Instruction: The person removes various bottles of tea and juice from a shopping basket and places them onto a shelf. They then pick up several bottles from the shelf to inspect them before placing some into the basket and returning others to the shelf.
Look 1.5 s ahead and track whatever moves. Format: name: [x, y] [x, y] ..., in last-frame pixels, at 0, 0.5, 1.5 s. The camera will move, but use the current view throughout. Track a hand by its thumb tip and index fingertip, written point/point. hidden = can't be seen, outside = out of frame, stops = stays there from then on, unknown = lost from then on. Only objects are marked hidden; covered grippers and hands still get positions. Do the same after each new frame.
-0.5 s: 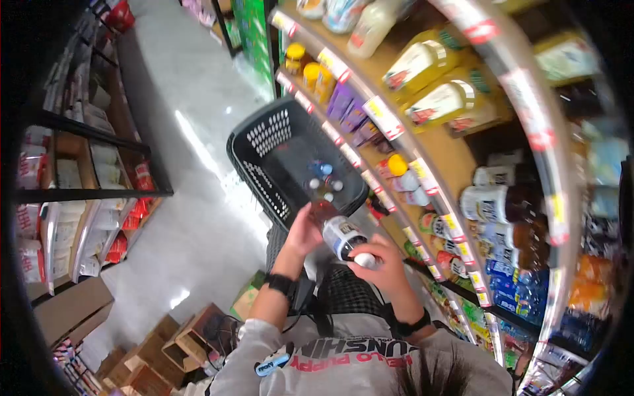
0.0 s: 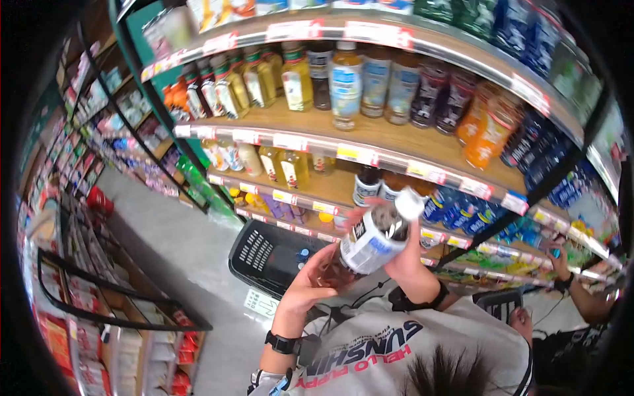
dark oolong tea bottle with white cap: [371, 243] [429, 194] [279, 105]
left hand: [336, 292]/[333, 245] [396, 260]/[393, 216] [308, 120]/[296, 110]
right hand: [422, 207]/[366, 200] [459, 141]/[424, 155] [307, 141]/[320, 109]

